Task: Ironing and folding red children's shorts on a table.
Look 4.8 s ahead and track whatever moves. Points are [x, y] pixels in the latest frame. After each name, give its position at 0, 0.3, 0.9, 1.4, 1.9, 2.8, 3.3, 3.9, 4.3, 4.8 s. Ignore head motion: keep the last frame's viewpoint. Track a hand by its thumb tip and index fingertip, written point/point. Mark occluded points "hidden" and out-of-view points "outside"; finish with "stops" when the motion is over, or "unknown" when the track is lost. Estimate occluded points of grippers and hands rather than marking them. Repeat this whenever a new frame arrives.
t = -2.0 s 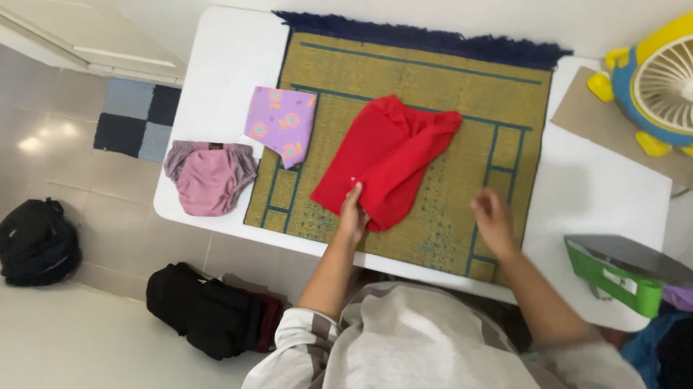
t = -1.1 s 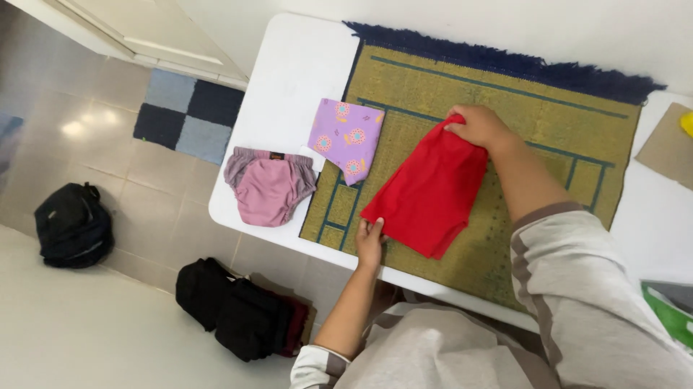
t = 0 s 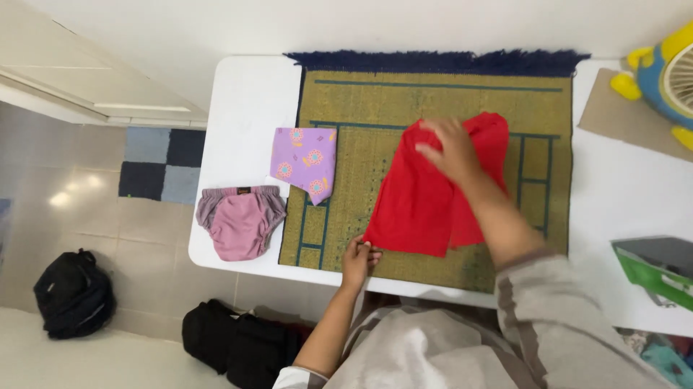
red children's shorts: [439, 186] [445, 186] [471, 191] [471, 196] [469, 191] [471, 182] stops
left hand: [370, 242]/[371, 237] [371, 236]/[373, 241] [369, 238]/[371, 243] [372, 247]/[369, 252] [388, 205]/[383, 198] [390, 190]/[385, 188] [394, 181]/[388, 175] [396, 161]/[391, 161] [397, 153]/[392, 155] [411, 185]/[408, 173]
right hand: [418, 147]/[424, 127] [461, 226]/[480, 210] [569, 234]/[587, 223] [444, 270]/[449, 261] [423, 139]/[422, 122] [415, 132]/[426, 121] [419, 140]/[423, 131] [418, 142]/[418, 134] [411, 143]/[418, 134] [442, 144]/[443, 133]

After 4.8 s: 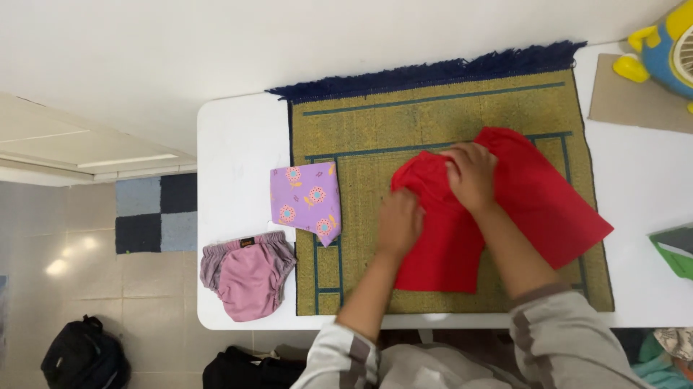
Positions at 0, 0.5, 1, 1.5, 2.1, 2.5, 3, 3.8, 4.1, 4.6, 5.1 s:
green and white iron: [676, 251] [676, 251] [676, 251] [676, 251] [676, 251] [676, 251] outside [525, 251] [454, 265] [440, 254] [436, 262]
left hand: [420, 212]/[415, 200] [451, 248]/[442, 212] [464, 246]/[457, 205] [442, 227]/[429, 188] [415, 208]/[413, 192] [430, 251]/[419, 213] [474, 303]/[468, 261] [394, 279]/[387, 283] [388, 278]/[386, 281] [392, 280]/[388, 283] [372, 292]/[371, 290]
right hand: [446, 164]/[446, 152] [453, 167]/[451, 153] [460, 158]/[455, 144] [469, 216]/[469, 201] [450, 241]/[454, 220] [442, 277]/[455, 241] outside [523, 276]/[532, 247] [434, 282]/[444, 262] [416, 264]/[432, 248] [415, 292]/[422, 267]

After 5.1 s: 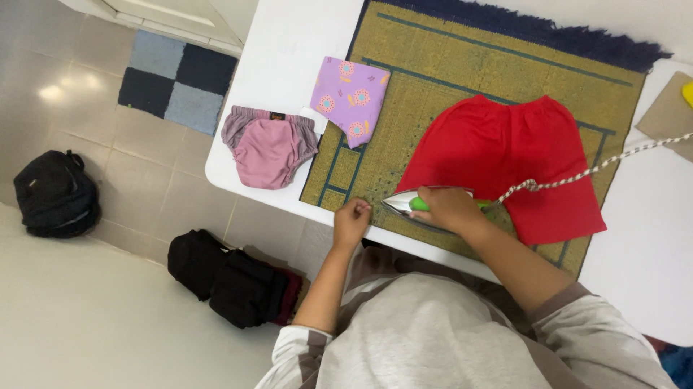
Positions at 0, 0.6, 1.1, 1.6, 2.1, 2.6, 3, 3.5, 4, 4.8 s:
green and white iron: [435, 205] [444, 207] [462, 193] [463, 188] [474, 171] [475, 168] [475, 166] [472, 158] [466, 153] [459, 152]
left hand: [368, 208]/[367, 207] [394, 220]/[394, 208] [408, 214]/[405, 212] [419, 132]/[418, 127] [442, 112]/[440, 107] [445, 108]/[446, 107] [448, 108]/[446, 107] [443, 102]/[441, 107] [441, 107]/[437, 108] [415, 198]/[421, 171]
right hand: [411, 217]/[425, 198] [424, 202]/[441, 191] [439, 181]/[461, 177] [443, 179]/[461, 173] [451, 165]/[473, 165] [452, 161]/[474, 160] [452, 159]/[474, 158] [447, 152]/[469, 148] [444, 144]/[463, 142] [445, 139]/[462, 142]

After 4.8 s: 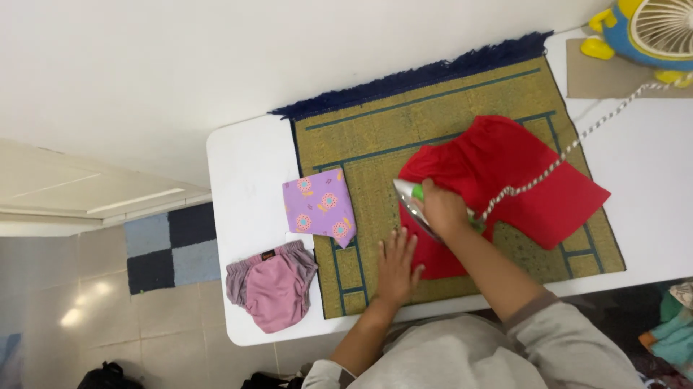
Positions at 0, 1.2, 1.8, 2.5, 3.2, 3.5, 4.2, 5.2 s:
green and white iron: [430, 209] [496, 254] [494, 234] [495, 209] [486, 199] [483, 191] [466, 203] [450, 203]
left hand: [419, 264]/[409, 238] [416, 282]/[407, 253] [443, 250]/[435, 232] [456, 139]/[459, 123] [445, 143]/[449, 124] [436, 149]/[436, 132] [428, 148]/[423, 134] [395, 182]/[392, 175]
right hand: [413, 199]/[428, 194] [482, 241]/[506, 234] [484, 223]/[502, 218] [487, 195]/[502, 195] [475, 185]/[488, 186] [472, 179]/[487, 175] [456, 194]/[470, 190] [436, 192]/[452, 184]

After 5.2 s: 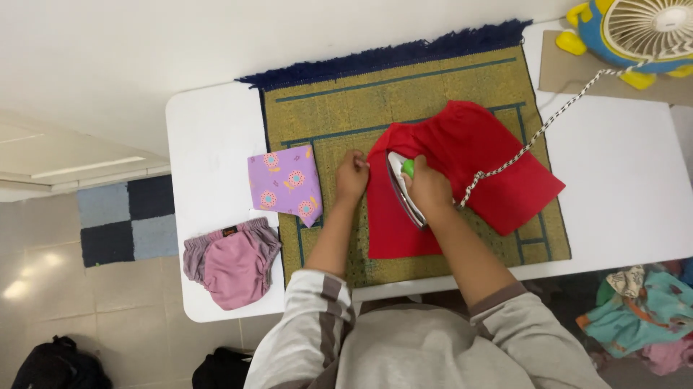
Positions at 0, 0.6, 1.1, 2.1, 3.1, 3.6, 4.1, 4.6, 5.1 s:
red children's shorts: [453, 177] [449, 177] [449, 177] [453, 178] [467, 178] [479, 179] stops
green and white iron: [415, 187] [459, 215] [547, 213] [543, 216] [548, 227] [568, 190] [567, 178] [571, 181] [561, 197]
left hand: [364, 163]/[361, 157] [396, 262]/[390, 246] [479, 241]/[482, 229] [465, 215]/[466, 212] [466, 209]/[467, 206] [510, 237]/[497, 204] [507, 242]/[518, 219] [508, 243]/[520, 220] [504, 251]/[506, 233]
right hand: [402, 175]/[418, 168] [450, 204]/[466, 188] [534, 212]/[544, 194] [525, 217]/[531, 199] [531, 227]/[538, 206] [556, 180]/[574, 168] [556, 163]/[575, 153] [560, 166]/[581, 158] [543, 191]/[562, 180]

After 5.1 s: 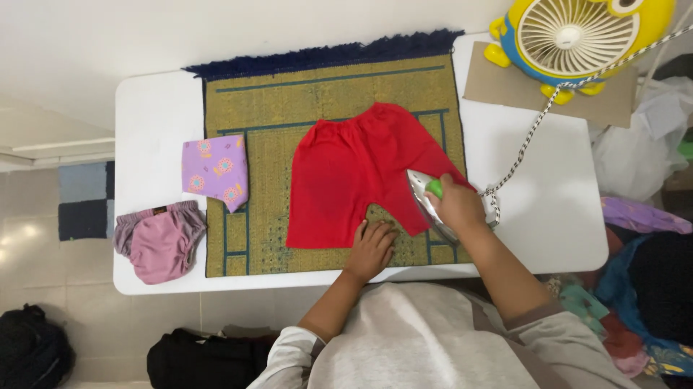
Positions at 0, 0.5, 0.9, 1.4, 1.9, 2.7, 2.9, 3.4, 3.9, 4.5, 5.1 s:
red children's shorts: [368, 175] [368, 175] [369, 168] [367, 165] [364, 165] [364, 171] [364, 172] [362, 169] [368, 170] [384, 165] [391, 158]
green and white iron: [442, 202] [423, 206] [415, 190] [413, 190] [401, 186] [393, 173] [398, 189] [421, 174] [433, 169] [446, 172] [451, 168]
left hand: [392, 249]/[395, 232] [364, 183]/[357, 176] [373, 185]/[360, 185] [365, 184]/[360, 187] [362, 182]/[357, 185] [360, 175]/[356, 179] [360, 174]/[356, 179] [360, 173]/[354, 178] [364, 170]/[356, 173] [418, 110]/[418, 111] [402, 108]/[406, 88]
right hand: [426, 194]/[445, 186] [409, 203]/[421, 190] [400, 183]/[417, 175] [400, 187]/[412, 174] [386, 180]/[401, 168] [376, 160]/[394, 152] [382, 181]/[399, 171] [408, 164]/[423, 162] [421, 159]/[435, 155] [428, 166]/[443, 157] [432, 163]/[446, 155]

